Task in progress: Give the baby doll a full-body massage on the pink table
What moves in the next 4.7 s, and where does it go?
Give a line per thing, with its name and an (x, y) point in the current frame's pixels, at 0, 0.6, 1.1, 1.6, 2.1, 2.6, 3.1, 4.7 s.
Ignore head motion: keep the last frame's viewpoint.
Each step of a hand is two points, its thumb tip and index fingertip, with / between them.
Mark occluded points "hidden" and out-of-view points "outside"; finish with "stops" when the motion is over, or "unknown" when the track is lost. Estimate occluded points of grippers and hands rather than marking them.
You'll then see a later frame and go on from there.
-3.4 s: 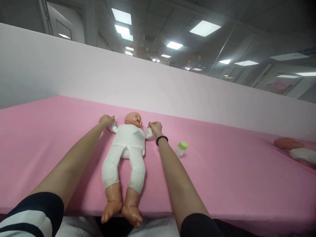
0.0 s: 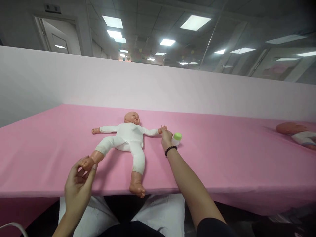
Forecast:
left hand: (96, 162)/(89, 157) (123, 139)/(121, 138) (99, 165)/(94, 162) (96, 174)/(91, 166) (120, 139)/(117, 137) (104, 166)/(98, 160) (101, 180)/(94, 171) (99, 166)/(94, 157)
right hand: (161, 127)/(162, 126) (137, 133)/(132, 128) (160, 123)/(161, 121) unknown

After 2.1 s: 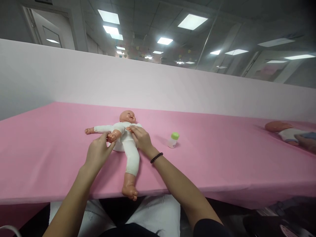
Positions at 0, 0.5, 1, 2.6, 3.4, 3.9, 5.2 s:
left hand: (115, 139)/(112, 137) (96, 168)/(90, 162) (93, 182)/(87, 173) (92, 168)/(86, 159) (98, 170)/(94, 161) (93, 183)/(89, 173) (93, 187)/(88, 179)
right hand: (133, 131)/(128, 127) (154, 119)/(157, 116) unknown

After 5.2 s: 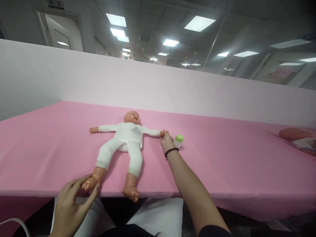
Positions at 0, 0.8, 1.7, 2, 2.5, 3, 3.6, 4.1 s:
left hand: (97, 185)/(92, 176) (121, 141)/(119, 135) unknown
right hand: (164, 129)/(166, 130) (137, 131)/(133, 127) (157, 124)/(164, 119) (140, 129)/(141, 121) (146, 125)/(150, 120) (161, 131)/(162, 130) (151, 132)/(158, 128) (127, 190)/(135, 188)

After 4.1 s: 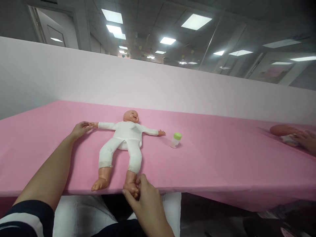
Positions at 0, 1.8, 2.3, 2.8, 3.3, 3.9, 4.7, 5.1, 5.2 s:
right hand: (128, 188)/(135, 186) (149, 184)/(143, 173) (132, 145)/(126, 135) (146, 164)/(144, 149) (150, 180)/(149, 167) (132, 140)/(127, 130) (147, 185)/(142, 172) (135, 150)/(130, 139) (133, 147)/(128, 137)

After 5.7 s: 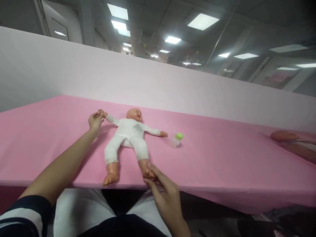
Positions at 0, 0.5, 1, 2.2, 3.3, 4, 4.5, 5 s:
left hand: (103, 113)/(101, 112) (107, 114)/(105, 111) (122, 122)/(125, 120) (118, 121)/(119, 116) (101, 115)/(99, 115) (117, 119)/(118, 115) (99, 119)/(99, 121) (102, 122)/(95, 119)
right hand: (148, 178)/(147, 163) (151, 170)/(150, 157) (139, 142)/(135, 132) (142, 147)/(137, 137) (151, 175)/(146, 163) (142, 154)/(137, 143) (146, 180)/(143, 168) (144, 183)/(143, 172)

